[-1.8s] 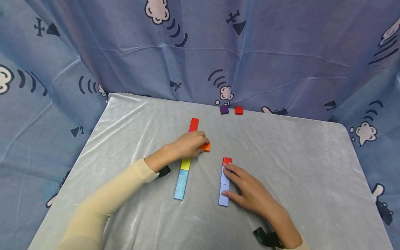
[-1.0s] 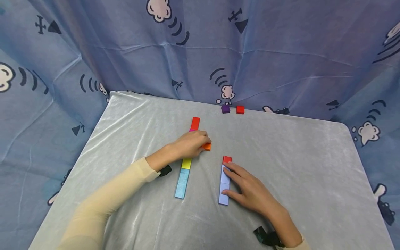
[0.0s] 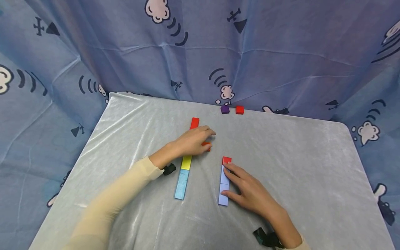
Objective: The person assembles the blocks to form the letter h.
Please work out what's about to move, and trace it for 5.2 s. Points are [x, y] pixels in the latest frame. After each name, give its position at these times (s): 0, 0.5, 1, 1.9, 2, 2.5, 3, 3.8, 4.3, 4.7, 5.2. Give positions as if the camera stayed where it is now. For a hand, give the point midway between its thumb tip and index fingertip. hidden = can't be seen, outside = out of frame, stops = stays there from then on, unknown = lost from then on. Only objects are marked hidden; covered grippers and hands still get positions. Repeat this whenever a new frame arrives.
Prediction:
purple cube block: [225, 109] [225, 109] [225, 109] [224, 115] [224, 116] [224, 119] [223, 122] [219, 128] [217, 142] [217, 147] [215, 148]
left hand: [220, 140] [229, 128] [234, 119] [235, 114] [235, 115] [231, 120] [228, 124] [228, 132] [227, 143] [227, 147] [225, 149]

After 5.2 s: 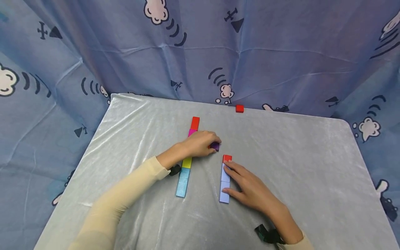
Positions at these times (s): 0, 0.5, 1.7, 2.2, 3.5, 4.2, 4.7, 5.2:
left hand: [225, 147] [224, 147] [225, 147] [229, 138] [238, 126] [239, 123] [240, 120] [244, 118]

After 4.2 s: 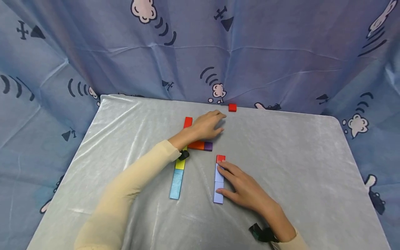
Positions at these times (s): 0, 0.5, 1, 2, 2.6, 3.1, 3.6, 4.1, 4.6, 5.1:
red cube block: [233, 108] [233, 108] [233, 108] [233, 108] [233, 108] [234, 111] [233, 113] [232, 115] [231, 117] [229, 119]
left hand: [232, 123] [233, 120] [237, 117] [240, 115] [240, 113] [241, 115] [240, 118] [237, 117] [237, 117] [236, 120]

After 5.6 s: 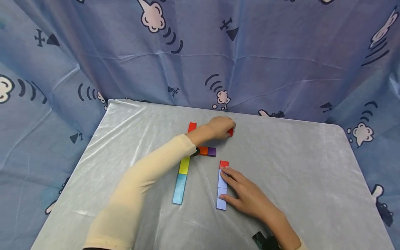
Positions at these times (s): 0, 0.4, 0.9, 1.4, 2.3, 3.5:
red cube block: [230, 132] [228, 135] [226, 140] [225, 149] [222, 155] [222, 156]
left hand: [238, 132] [236, 136] [234, 140] [233, 149] [230, 155] [230, 156]

